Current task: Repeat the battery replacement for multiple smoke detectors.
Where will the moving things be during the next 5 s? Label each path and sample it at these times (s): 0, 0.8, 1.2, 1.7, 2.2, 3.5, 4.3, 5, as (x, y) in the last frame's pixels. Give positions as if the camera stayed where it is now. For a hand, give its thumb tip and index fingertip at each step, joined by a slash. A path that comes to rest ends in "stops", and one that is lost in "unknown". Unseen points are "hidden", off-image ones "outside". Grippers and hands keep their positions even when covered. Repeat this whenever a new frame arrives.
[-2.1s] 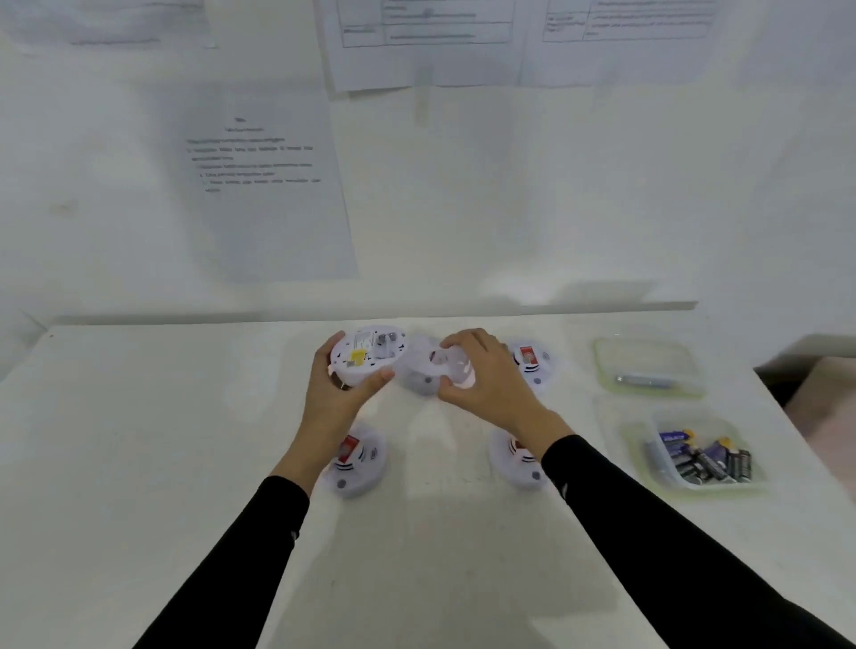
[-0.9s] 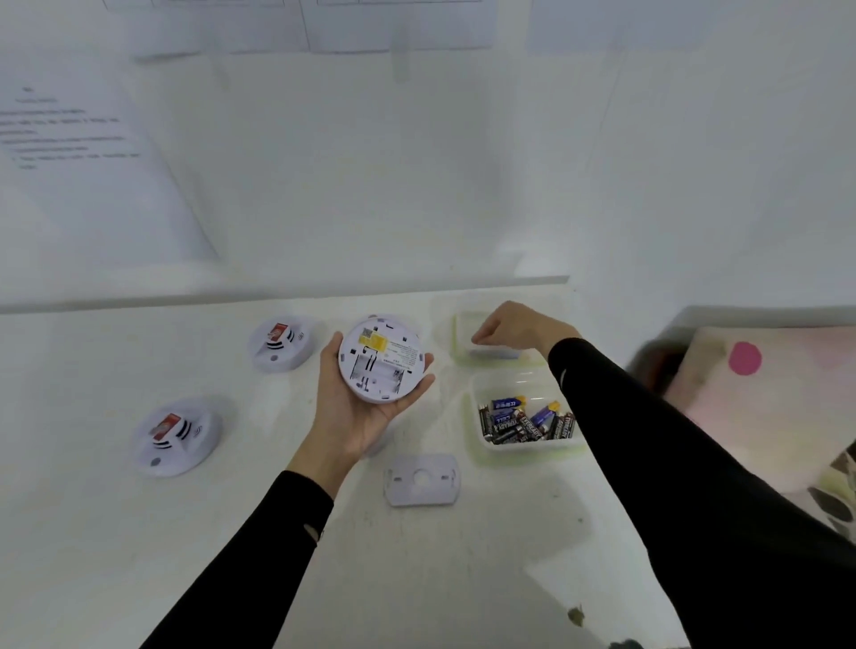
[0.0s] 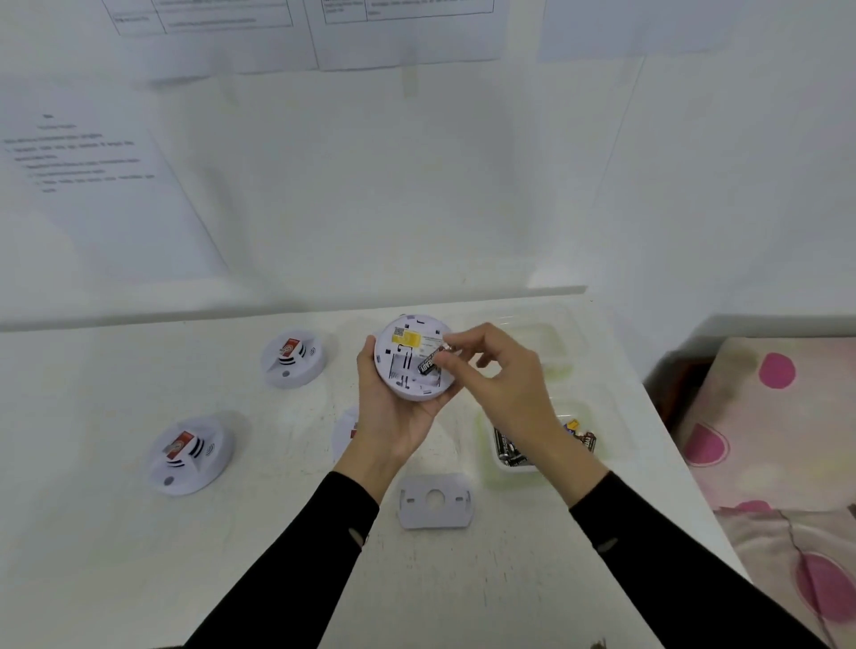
round white smoke detector: (413, 356) (403, 344) (377, 346) (369, 353) (387, 351) (420, 372) (418, 371) (430, 386)
black AA battery: (432, 360) (401, 365) (376, 367) (369, 373) (387, 372) (417, 384) (407, 385) (421, 403)
blue and orange AA battery: (536, 367) (536, 367) (536, 367) (536, 367) hidden (425, 376) (417, 376) (429, 394)
left hand: (380, 337)/(431, 333) (364, 334)/(411, 320) (340, 334)/(381, 314) (338, 338)/(378, 317) (356, 331)/(397, 313) (414, 334)/(443, 342) (408, 336)/(447, 339) (411, 343)/(456, 349)
right hand: (440, 360)/(444, 347) (435, 380)/(426, 360) (430, 485)/(421, 462) (427, 451)/(421, 439) (523, 363)/(552, 356) (415, 356)/(403, 354) (429, 375)/(403, 356) (443, 395)/(415, 374)

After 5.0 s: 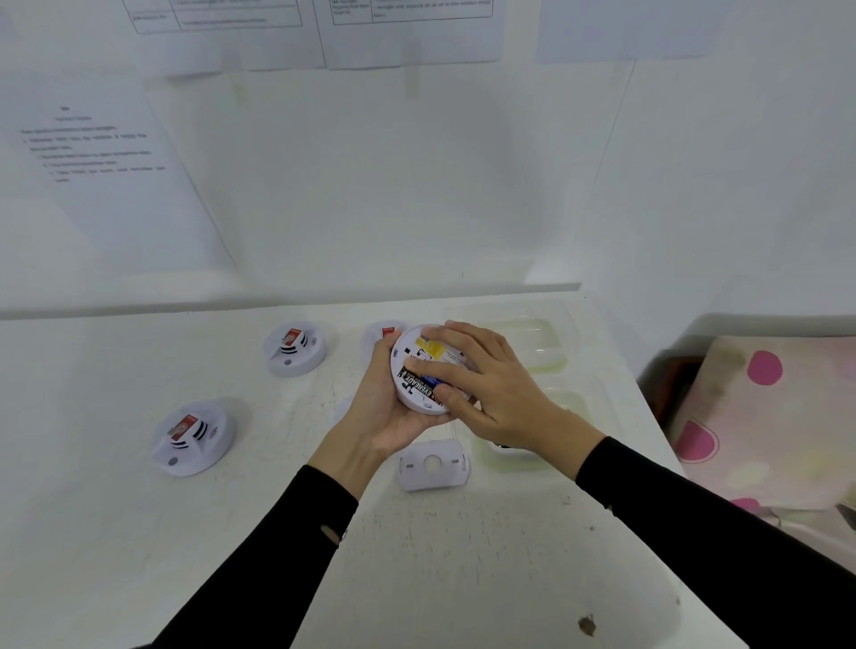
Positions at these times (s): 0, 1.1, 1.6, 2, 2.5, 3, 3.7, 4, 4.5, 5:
round white smoke detector: (428, 369) (300, 400) (205, 394) (145, 377) (124, 360) (126, 343) (171, 339) (169, 337) (163, 338) (151, 332)
white plastic cover plate: (433, 464) (353, 464) (40, 395) outside outside outside (16, 327) (14, 326) (17, 327) outside
black AA battery: (419, 387) (299, 425) (179, 406) hidden hidden hidden hidden hidden hidden hidden
blue and orange AA battery: (427, 379) (289, 414) (142, 394) hidden hidden hidden hidden hidden hidden hidden
left hand: (410, 328)/(453, 335) (251, 383)/(303, 366) (162, 367)/(224, 356) (116, 334)/(184, 351) (106, 313)/(168, 338) (100, 334)/(173, 324) (136, 361)/(156, 319) (134, 350)/(152, 318) (116, 339)/(148, 326) (119, 337)/(138, 314)
right hand: (440, 377)/(413, 358) (375, 476)/(376, 428) (203, 415)/(182, 361) (119, 403)/(99, 353) (106, 383)/(93, 352) (129, 356)/(128, 329) (191, 311)/(202, 304) (186, 308)/(193, 304) (176, 313)/(193, 298) (173, 306)/(181, 299)

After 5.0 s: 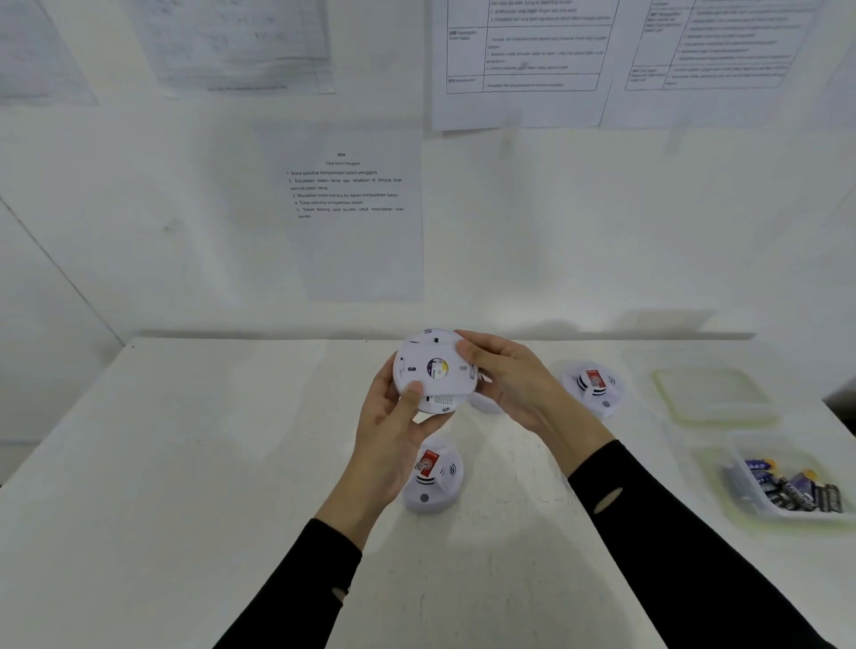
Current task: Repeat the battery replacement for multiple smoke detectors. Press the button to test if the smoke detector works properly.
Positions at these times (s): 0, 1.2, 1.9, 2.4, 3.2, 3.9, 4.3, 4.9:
round white smoke detector: (435, 371) (438, 366) (439, 362) (433, 358) (406, 363) (398, 375) stops
left hand: (422, 376)/(418, 352) (411, 364)/(410, 349) (414, 367)/(413, 348) (399, 357)/(409, 342) (383, 360)/(385, 343) (376, 375)/(381, 356) (371, 381)/(373, 362) (371, 384)/(372, 364)
right hand: (459, 347)/(450, 338) (459, 351)/(439, 342) (463, 349)/(444, 337) (458, 351)/(473, 319) (430, 371)/(434, 337) (399, 398)/(418, 367) stops

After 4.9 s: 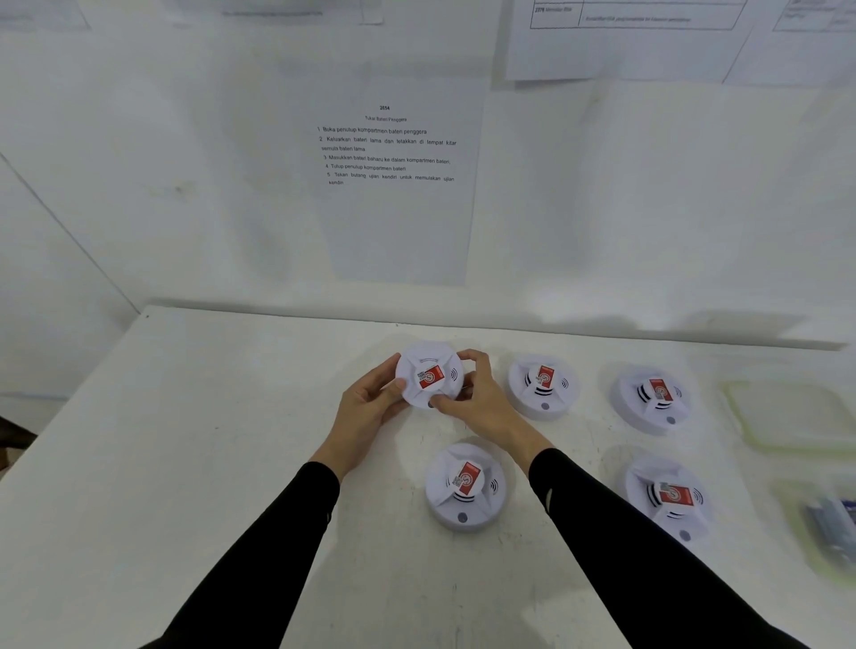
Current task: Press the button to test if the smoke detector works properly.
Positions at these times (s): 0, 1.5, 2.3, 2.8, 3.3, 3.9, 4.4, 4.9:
left hand: (405, 382)/(405, 358) (405, 380)/(406, 358) (404, 379)/(406, 358) (401, 385)/(398, 369) (402, 362)/(411, 347) (515, 390)/(518, 371) (525, 398)/(519, 370) (523, 395)/(518, 367)
right hand: (432, 399)/(455, 359) (458, 380)/(456, 364) (458, 380)/(456, 362) (453, 386)/(447, 380) (588, 386)/(573, 359) (550, 411)/(575, 385) (550, 413)/(573, 376) (549, 410)/(573, 374)

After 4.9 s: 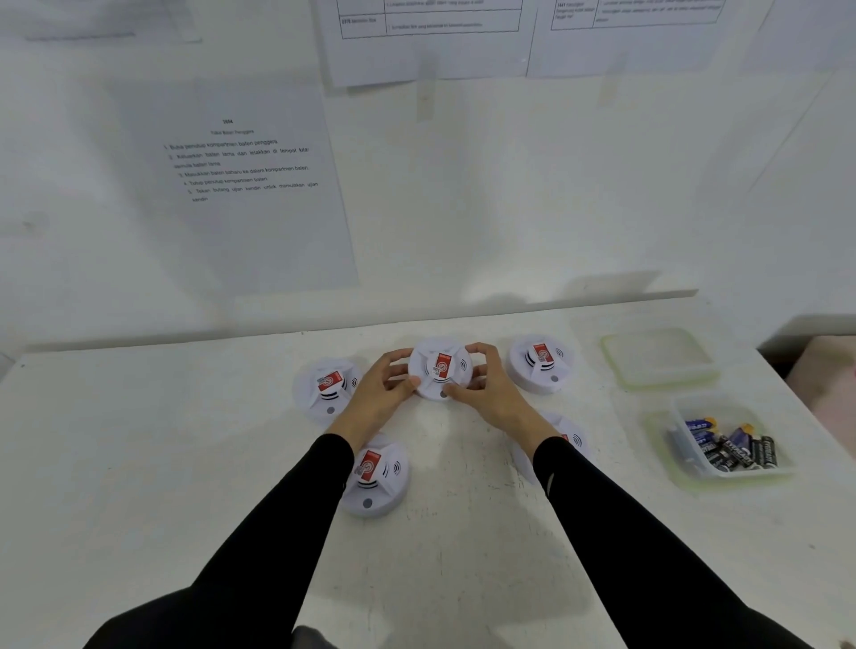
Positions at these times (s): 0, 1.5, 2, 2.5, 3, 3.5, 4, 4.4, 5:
left hand: (421, 378)/(415, 354) (421, 378)/(414, 348) (420, 379)/(414, 349) (420, 386)/(419, 361) (419, 379)/(414, 363) (524, 364)/(508, 344) (532, 370)/(517, 346) stops
right hand: (444, 388)/(464, 352) (451, 384)/(464, 351) (451, 385)/(464, 351) (453, 390)/(462, 359) (459, 385)/(465, 359) (566, 372)/(569, 354) (555, 383)/(568, 352) stops

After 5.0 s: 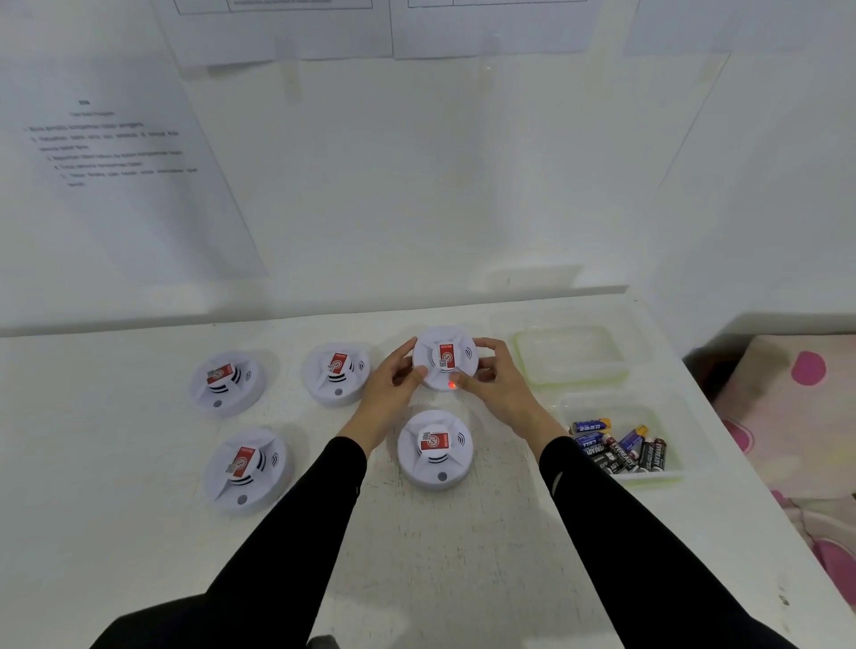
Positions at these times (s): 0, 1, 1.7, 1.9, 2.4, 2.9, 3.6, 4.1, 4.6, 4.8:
left hand: (426, 367)/(420, 339) (426, 367)/(418, 340) (425, 368)/(417, 340) (425, 366)/(417, 340) (422, 370)/(412, 351) (392, 423)/(391, 402) (412, 461)/(414, 431) stops
right hand: (450, 375)/(470, 344) (453, 372)/(469, 346) (453, 372)/(469, 347) (453, 372)/(469, 347) (451, 373)/(460, 357) (464, 426)/(466, 404) (447, 485)/(465, 428) stops

